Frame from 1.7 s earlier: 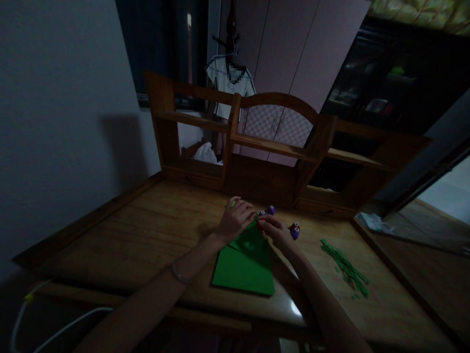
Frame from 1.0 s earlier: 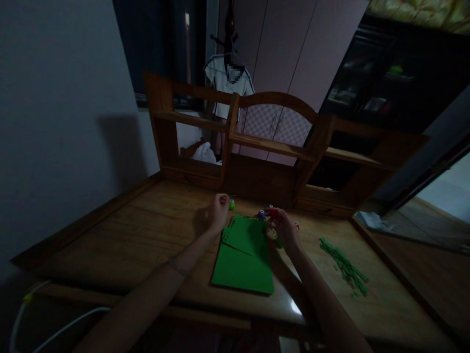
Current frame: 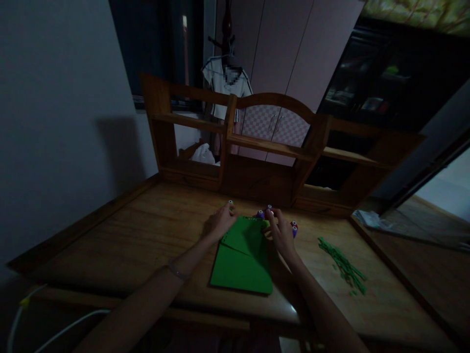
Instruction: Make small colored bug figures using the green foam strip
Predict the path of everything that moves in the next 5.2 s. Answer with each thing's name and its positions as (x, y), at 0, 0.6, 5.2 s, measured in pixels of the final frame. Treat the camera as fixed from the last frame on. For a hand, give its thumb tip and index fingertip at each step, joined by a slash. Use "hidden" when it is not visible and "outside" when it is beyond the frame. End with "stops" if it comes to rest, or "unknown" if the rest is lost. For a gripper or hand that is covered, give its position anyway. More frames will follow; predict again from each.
small green foam sheet with perforated edges: (243, 235) (246, 226) (248, 199)
left hand: (238, 213)/(235, 209) (240, 203)/(240, 203) (250, 217)/(252, 215)
right hand: (270, 215)/(267, 213) (279, 210)/(274, 209) (264, 217)/(261, 214)

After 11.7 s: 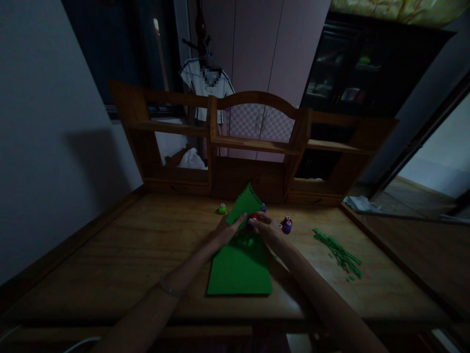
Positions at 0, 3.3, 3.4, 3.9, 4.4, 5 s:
small red craft tool: (254, 217) (254, 213) (255, 213) (261, 217) (267, 221) (267, 221)
right hand: (253, 222)/(254, 215) (257, 216)/(255, 211) (259, 214)/(257, 211) (258, 216)/(255, 217) (255, 219)/(254, 218) (255, 219)/(254, 219)

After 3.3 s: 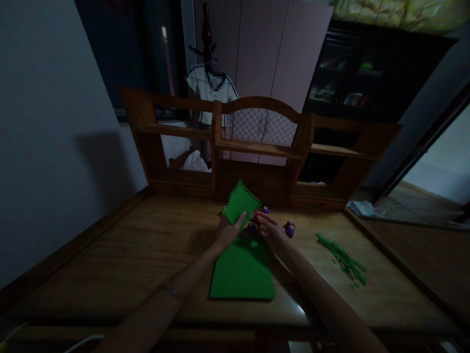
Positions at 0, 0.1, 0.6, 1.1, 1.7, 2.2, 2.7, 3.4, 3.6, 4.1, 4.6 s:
small green foam sheet with perforated edges: hidden (240, 204) (243, 205) (246, 207) stops
small red craft tool: (257, 216) (258, 217) (264, 221) (270, 225) stops

